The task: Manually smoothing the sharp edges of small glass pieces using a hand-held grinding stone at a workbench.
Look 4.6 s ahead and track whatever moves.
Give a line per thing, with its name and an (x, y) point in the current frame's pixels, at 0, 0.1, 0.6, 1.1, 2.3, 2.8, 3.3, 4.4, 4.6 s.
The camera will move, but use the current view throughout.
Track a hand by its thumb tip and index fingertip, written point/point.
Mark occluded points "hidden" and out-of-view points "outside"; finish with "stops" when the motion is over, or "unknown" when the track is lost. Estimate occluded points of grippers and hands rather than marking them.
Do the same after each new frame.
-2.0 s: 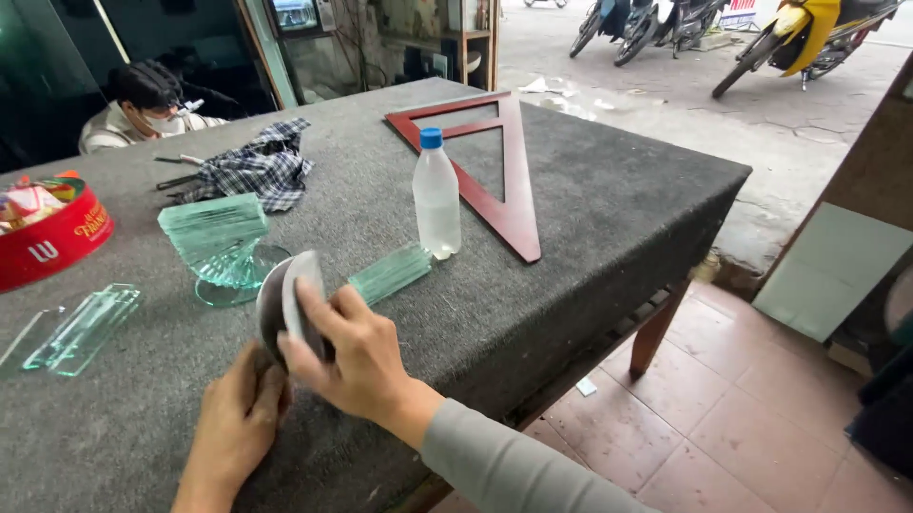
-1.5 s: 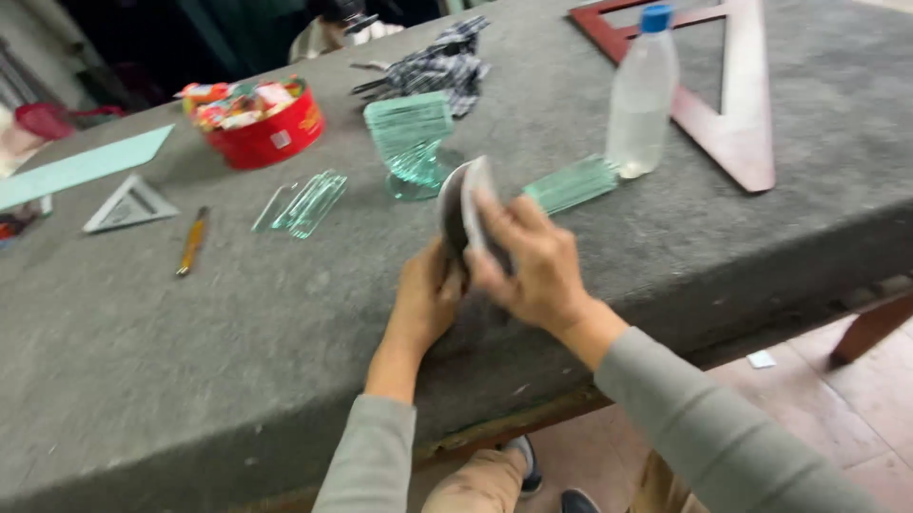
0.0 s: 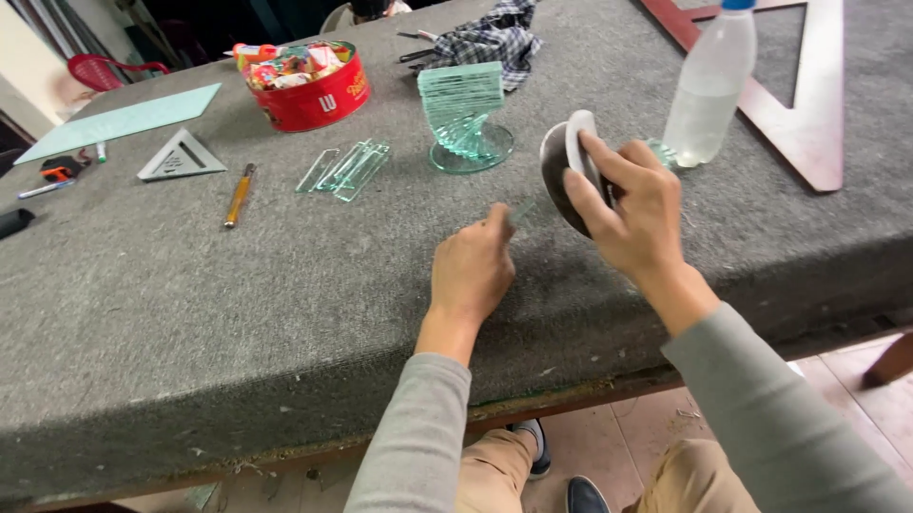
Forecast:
half-round grey grinding stone: (571, 171) (553, 188) (549, 194) (574, 189) (556, 183) (549, 186) (544, 188) (481, 200) (505, 196)
small clear glass strip: (525, 217) (523, 217) (511, 222) (474, 220) (463, 224) (446, 219) (466, 215) (443, 235) (450, 235)
left hand: (504, 234)/(505, 229) (500, 228)/(505, 225) (506, 228)/(504, 224) (476, 199)/(482, 230) (456, 197)/(469, 224) (444, 208)/(435, 189) (469, 215)/(459, 213) (453, 230)/(467, 225) (450, 225)/(460, 222)
right hand: (569, 178)/(583, 136) (554, 211)/(564, 162) (545, 221)/(552, 174) (580, 196)/(586, 146) (565, 184)/(577, 135) (555, 190)/(565, 141) (547, 195)/(557, 146) (481, 216)/(485, 175) (500, 199)/(509, 170)

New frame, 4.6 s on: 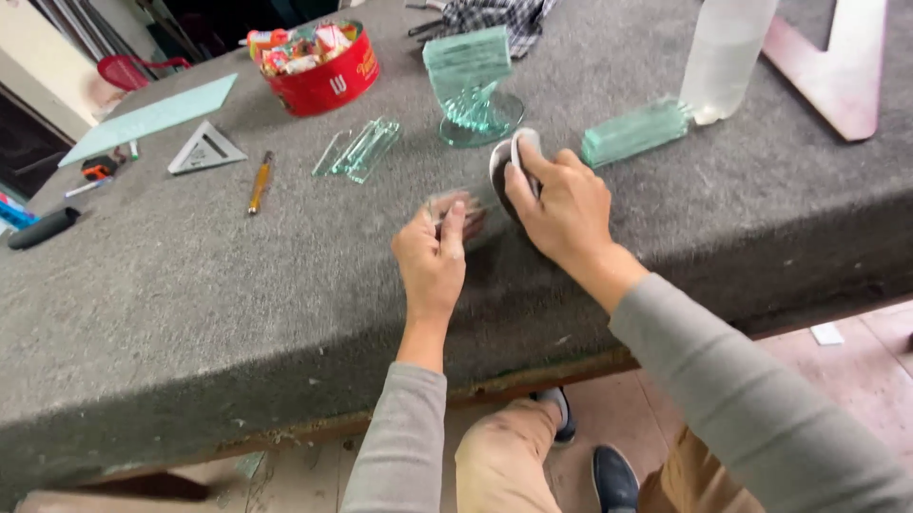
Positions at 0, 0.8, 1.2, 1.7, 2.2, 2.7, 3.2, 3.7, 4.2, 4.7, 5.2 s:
half-round grey grinding stone: (514, 171) (492, 214) (490, 226) (521, 214) (505, 228) (515, 217) (542, 201) (517, 210) (487, 224) (484, 212) (499, 202)
small clear glass strip: (459, 212) (462, 227) (459, 232) (473, 223) (465, 231) (471, 227) (456, 212) (458, 207) (450, 228) (453, 228) (445, 228)
left hand: (458, 202)/(469, 199) (461, 222)/(468, 222) (457, 226)/(472, 231) (459, 229)/(469, 221) (463, 224)/(472, 224) (468, 220)/(471, 217) (448, 217)/(431, 196) (449, 215)/(455, 206) (453, 223)/(466, 209) (448, 239)/(460, 218) (431, 229)/(440, 223)
right hand: (509, 174)/(517, 144) (501, 211)/(487, 178) (495, 220)/(489, 198) (521, 209)/(523, 183) (505, 221)/(501, 195) (509, 218)/(509, 189) (533, 199)/(538, 166) (526, 211)/(515, 175) (490, 215)/(480, 199) (484, 224)/(483, 202) (492, 198)/(491, 175)

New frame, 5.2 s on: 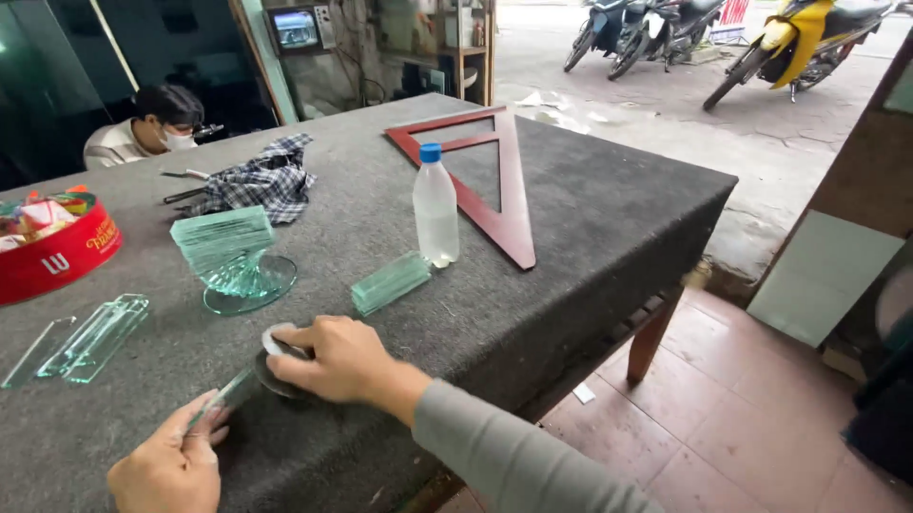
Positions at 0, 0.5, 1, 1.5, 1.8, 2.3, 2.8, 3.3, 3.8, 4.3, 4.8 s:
half-round grey grinding stone: (284, 359) (255, 370) (234, 379) (299, 349) (277, 343) (296, 319) (310, 312) (282, 338) (294, 322) (304, 378) (306, 375)
small clear glass strip: (224, 400) (206, 408) (204, 405) (186, 408) (227, 392) (245, 378) (235, 391) (219, 403) (230, 383) (326, 260) (412, 270)
left hand: (204, 407)/(217, 395) (211, 393)/(228, 407) (210, 403)/(229, 418) (155, 393)/(179, 394) (239, 375)/(237, 367) (252, 370)/(252, 365) (240, 372)/(246, 367) (188, 368)/(236, 365) (216, 369)/(258, 366) (349, 272)/(341, 249) (414, 269)/(397, 237)
right hand: (273, 359)/(273, 332) (257, 384)/(257, 335) (242, 399)/(241, 357) (297, 336)/(301, 308) (279, 377)/(284, 312) (290, 328)/(305, 281) (317, 312)/(325, 267) (295, 346)/(289, 296) (294, 326)/(305, 283) (279, 417)/(302, 373) (302, 416)/(327, 391)

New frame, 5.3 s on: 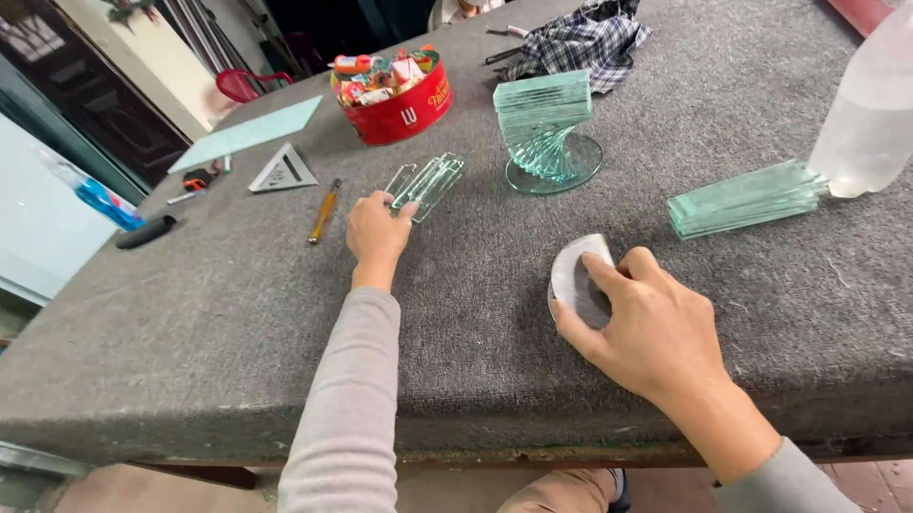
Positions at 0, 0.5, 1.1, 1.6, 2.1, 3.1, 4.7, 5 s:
half-round grey grinding stone: (582, 282) (584, 281) outside outside outside outside hidden hidden
small clear glass strip: (432, 192) (433, 193) (557, 289) stops
plastic water bottle with blue cap: (873, 111) (873, 111) (873, 111) (829, 46) outside outside outside outside
left hand: (410, 208)/(390, 204) (416, 198)/(413, 205) (544, 251)/(517, 217) (869, 83)/outside outside outside (853, 134)/(775, 82) (522, 251)/(496, 226)
right hand: (556, 309)/(588, 269) (563, 307)/(593, 268) outside outside outside outside unknown

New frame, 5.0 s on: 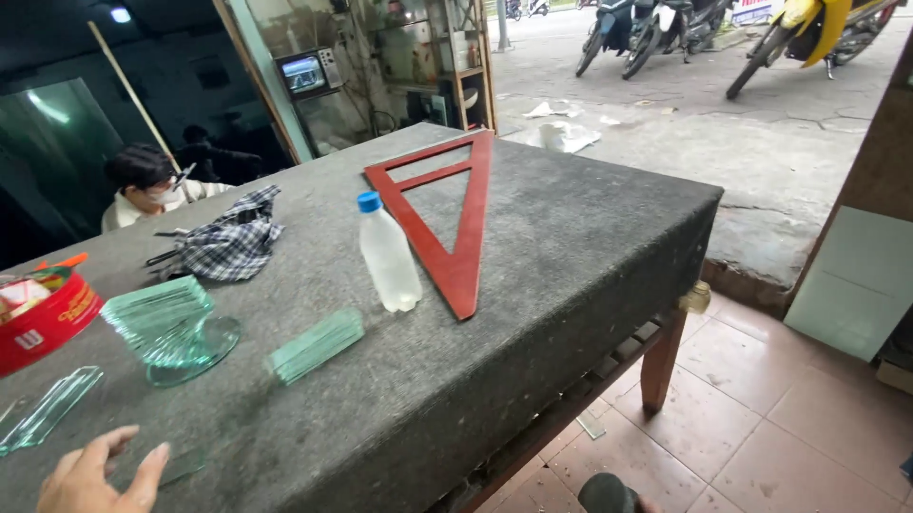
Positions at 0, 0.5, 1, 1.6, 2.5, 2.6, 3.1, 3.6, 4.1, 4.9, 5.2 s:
half-round grey grinding stone: hidden hidden (422, 479) (156, 459) (196, 433) (175, 452) (165, 452) (143, 487) (125, 506) (126, 486) (123, 500)
small clear glass strip: (168, 467) (168, 467) (115, 498) outside outside outside outside outside outside stops
left hand: (167, 449)/(134, 434) (165, 487)/(145, 467) (144, 494)/(130, 495) outside/(129, 504) outside/(128, 512) outside/(124, 504) (103, 510)/(112, 510) (131, 510)/outside outside outside (118, 512)/outside

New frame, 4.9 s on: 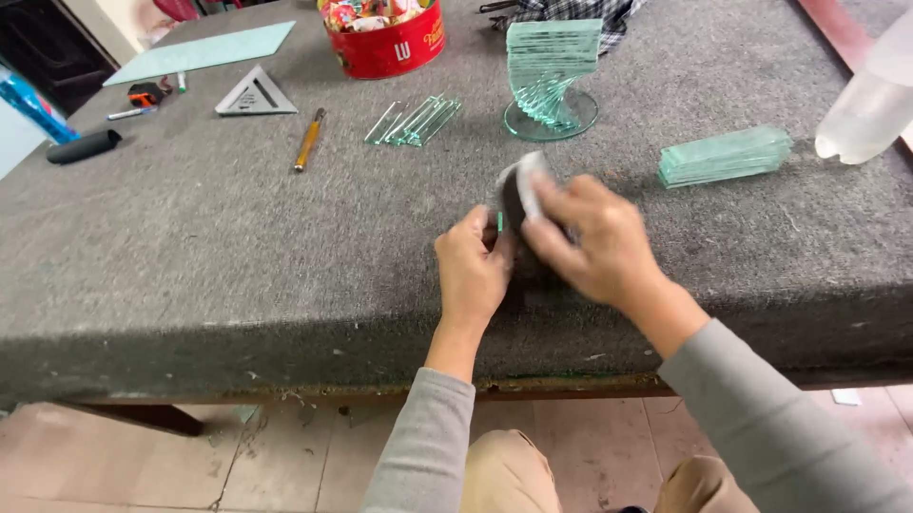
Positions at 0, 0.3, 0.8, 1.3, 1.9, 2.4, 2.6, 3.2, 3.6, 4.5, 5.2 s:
half-round grey grinding stone: (521, 202) (514, 212) (536, 206) (554, 188) (528, 211) (565, 200) (581, 194) (565, 214) (548, 237) (558, 218) (545, 241)
small clear glass strip: (501, 221) (501, 222) (500, 224) (513, 221) (497, 220) (506, 223) (530, 222) (519, 236) (509, 239) (510, 233) (501, 241)
left hand: (516, 224)/(511, 239) (513, 220)/(512, 230) (510, 225)/(510, 235) (510, 226)/(505, 237) (512, 223)/(510, 231) (516, 226)/(513, 229) (511, 227)/(516, 226) (506, 237)/(509, 238) (505, 242)/(511, 250) stops
right hand: (533, 224)/(534, 185) (529, 220)/(532, 180) (535, 218)/(539, 179) (541, 203)/(554, 170) (533, 222)/(541, 185) (565, 190)/(580, 161) (592, 189)/(596, 157) (566, 223)/(576, 192) (552, 254)/(552, 217) (552, 237)/(556, 203) (545, 245)/(548, 214)

